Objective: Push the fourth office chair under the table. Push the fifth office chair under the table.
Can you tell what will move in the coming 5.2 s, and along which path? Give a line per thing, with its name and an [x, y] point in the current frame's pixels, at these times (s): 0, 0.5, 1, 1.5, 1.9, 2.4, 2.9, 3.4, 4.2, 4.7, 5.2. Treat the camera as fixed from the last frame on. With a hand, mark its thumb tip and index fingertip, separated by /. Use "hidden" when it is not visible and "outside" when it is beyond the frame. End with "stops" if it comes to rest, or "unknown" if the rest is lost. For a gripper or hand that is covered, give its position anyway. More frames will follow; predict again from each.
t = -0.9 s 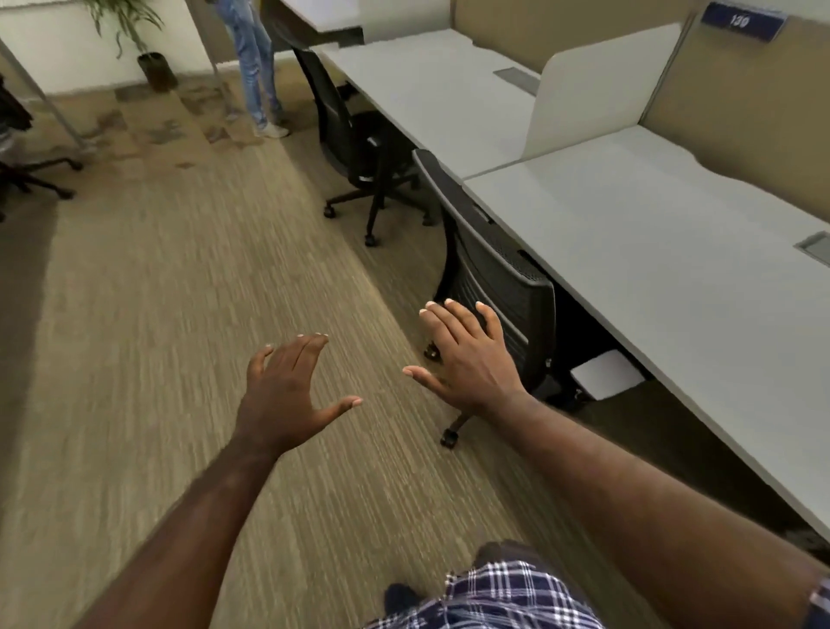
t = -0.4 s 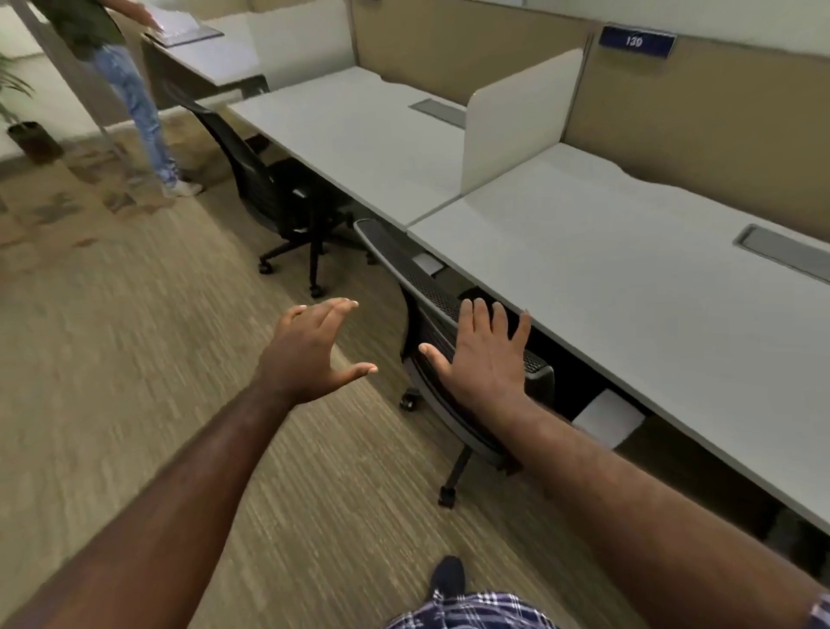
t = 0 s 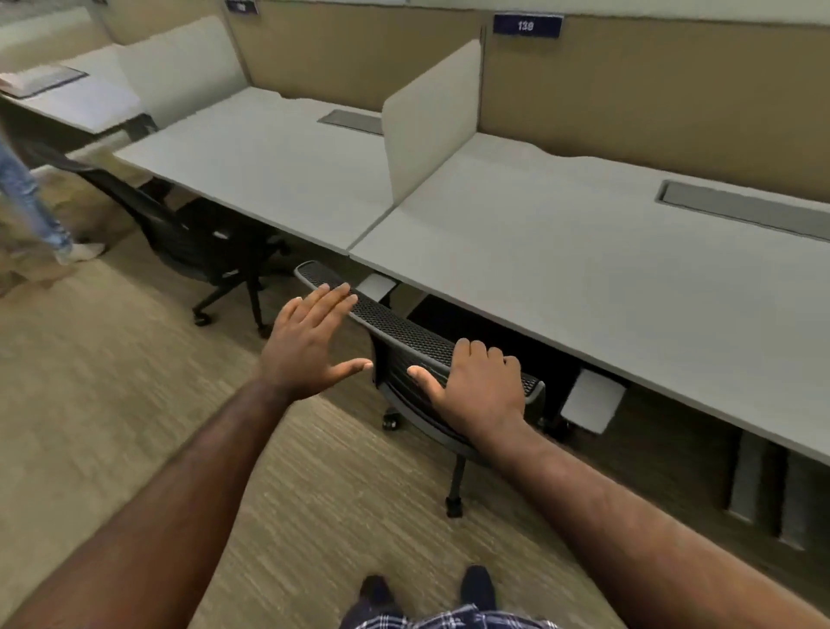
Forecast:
black mesh-back office chair: [415, 370] [434, 377] [435, 382] [471, 392] [542, 411] [588, 409] [615, 395] [625, 389] [567, 363] [567, 363] hidden
left hand: [369, 360]/[351, 302] [374, 333]/[368, 301] [389, 338]/[378, 308] [440, 354]/[425, 319] [536, 374]/[501, 333] [604, 372]/[551, 333] [636, 356]/[580, 319] [640, 356]/[585, 318] [360, 319]/[346, 280] [167, 343]/[140, 321] [109, 289]/[72, 285]
right hand: [414, 367]/[466, 352] [419, 361]/[484, 369] [438, 371]/[501, 381] [493, 391]/[557, 400] [609, 409]/[668, 412] [685, 406]/[737, 408] [717, 390]/[762, 390] [721, 390]/[767, 388] [393, 357]/[427, 300] [213, 343]/[228, 298] [162, 279]/[163, 249]

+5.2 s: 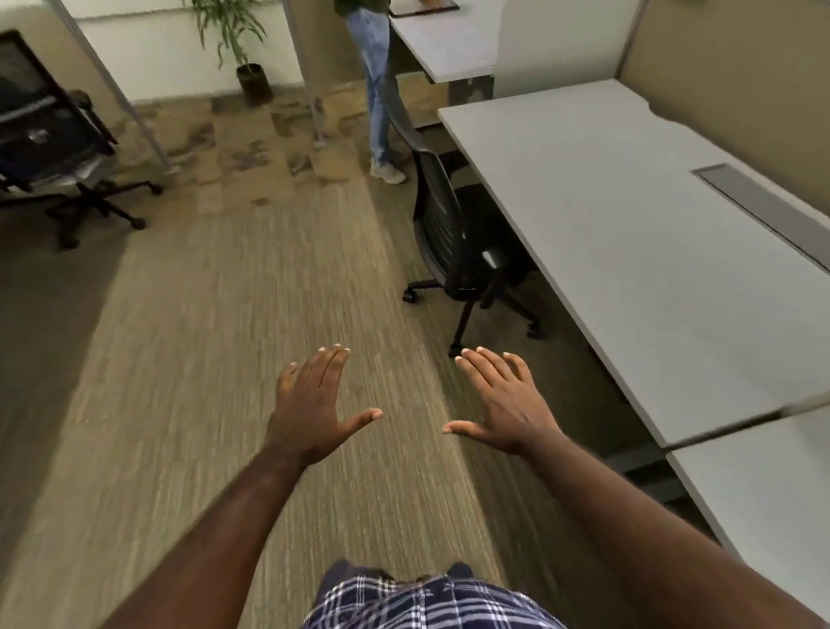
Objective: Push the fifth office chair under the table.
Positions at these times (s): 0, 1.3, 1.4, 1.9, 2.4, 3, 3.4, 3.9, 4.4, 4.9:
black mesh-back office chair: [456, 236] [456, 236] [456, 236] [449, 237] [454, 252] [464, 267] [478, 291] [504, 305] [510, 311] [516, 318]
left hand: [377, 407]/[342, 351] [344, 131]/[339, 103] [353, 123]/[349, 96] [378, 105]/[395, 93] [383, 111]/[398, 110] [391, 118]/[405, 116] [408, 133]/[422, 130] [442, 146]/[457, 145] [461, 156]/[469, 151] [458, 150]/[468, 149]
right hand: [440, 423]/[457, 352] [384, 121]/[409, 107] [386, 118]/[413, 109] [383, 118]/[418, 126] [386, 120]/[412, 141] [390, 128]/[416, 152] [410, 146]/[437, 169] [449, 160]/[480, 188] [470, 170]/[498, 193] [470, 168]/[504, 197]

